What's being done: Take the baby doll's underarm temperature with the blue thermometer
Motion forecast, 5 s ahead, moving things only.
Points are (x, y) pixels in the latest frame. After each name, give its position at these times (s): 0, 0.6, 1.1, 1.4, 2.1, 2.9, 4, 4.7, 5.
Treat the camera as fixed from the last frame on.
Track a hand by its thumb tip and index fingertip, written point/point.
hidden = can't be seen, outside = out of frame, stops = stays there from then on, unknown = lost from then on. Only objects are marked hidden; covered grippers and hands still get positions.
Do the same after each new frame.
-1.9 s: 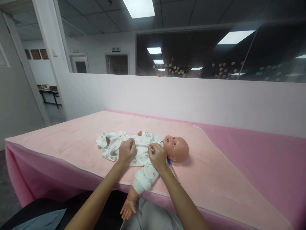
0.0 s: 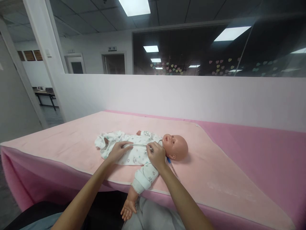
left hand: (132, 146)/(133, 144) (130, 145)/(131, 143) (130, 145)/(131, 143) (131, 145)/(131, 143) (132, 146)/(133, 146) (133, 146)/(133, 147) (129, 143)/(125, 150) (128, 144)/(126, 150) (127, 142)/(131, 142)

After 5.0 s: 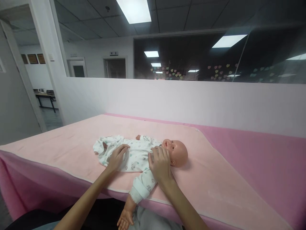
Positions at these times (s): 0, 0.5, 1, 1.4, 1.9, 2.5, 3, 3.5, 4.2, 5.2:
blue-capped thermometer: (173, 175) (173, 175) (178, 168) hidden hidden hidden hidden hidden hidden hidden
left hand: (126, 147)/(129, 148) (156, 141)/(156, 141) (151, 140)/(149, 140) (148, 138)/(147, 140) (144, 135)/(142, 129) (145, 142)/(146, 138) stops
right hand: (151, 152)/(151, 151) (181, 185)/(178, 188) (195, 178)/(193, 173) (160, 145)/(157, 147) (152, 143)/(150, 144) (151, 145)/(150, 148) (152, 147)/(151, 151) (166, 147)/(164, 146) (179, 139)/(175, 141) (181, 141)/(177, 144)

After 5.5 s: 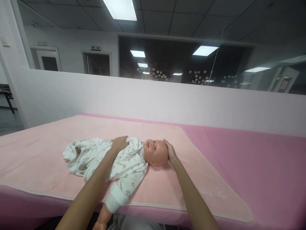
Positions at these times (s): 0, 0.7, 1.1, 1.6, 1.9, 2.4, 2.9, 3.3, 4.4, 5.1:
left hand: (127, 142)/(129, 140) (127, 142)/(129, 139) (127, 142)/(129, 140) (127, 142)/(129, 139) (127, 142)/(129, 139) (127, 142)/(129, 140) (129, 137)/(131, 130) (135, 146)/(137, 141) (129, 137)/(132, 134) (132, 140)/(134, 139)
right hand: (163, 139)/(158, 143) (164, 139)/(161, 139) (163, 139)/(160, 141) (164, 139)/(161, 138) (163, 139)/(159, 142) (178, 136)/(176, 133) (162, 139)/(159, 142) (163, 139)/(160, 141) (136, 142)/(137, 143) (155, 137)/(152, 142)

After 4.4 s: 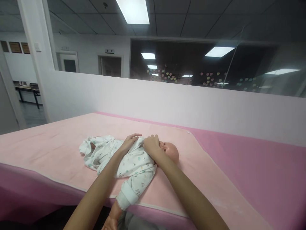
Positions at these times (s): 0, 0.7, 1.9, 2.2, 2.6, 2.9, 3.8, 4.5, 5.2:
blue-capped thermometer: hidden (151, 140) (163, 176) stops
left hand: (139, 137)/(142, 135) (142, 140)/(144, 139) (142, 143)/(143, 142) (143, 146)/(145, 146) (144, 147)/(145, 147) (143, 151)/(145, 148) (142, 150)/(142, 150) (143, 147)/(145, 146) (144, 148)/(146, 146)
right hand: (145, 143)/(146, 144) (167, 140)/(164, 144) (141, 152)/(140, 151) (146, 152)/(141, 150) (144, 150)/(142, 148) (144, 149)/(143, 147) (146, 151)/(144, 151) (143, 152)/(141, 151) (143, 152)/(141, 150)

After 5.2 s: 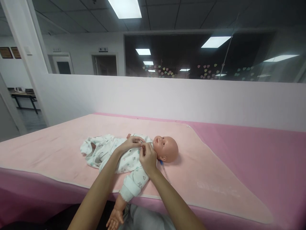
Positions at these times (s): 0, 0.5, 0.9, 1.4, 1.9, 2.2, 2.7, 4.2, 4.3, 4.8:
left hand: (143, 144)/(145, 142) (143, 144)/(145, 143) (143, 144)/(145, 142) (142, 143)/(143, 144) (139, 142)/(143, 143) (132, 154)/(139, 143) (132, 150)/(135, 142) (132, 150)/(130, 147) (132, 151)/(130, 147) (132, 152)/(134, 145)
right hand: (143, 148)/(141, 146) (143, 147)/(140, 148) (143, 147)/(140, 150) (143, 146)/(141, 146) (147, 146)/(143, 140) (136, 148)/(134, 144) (134, 146)/(133, 144) (134, 148)/(134, 148) stops

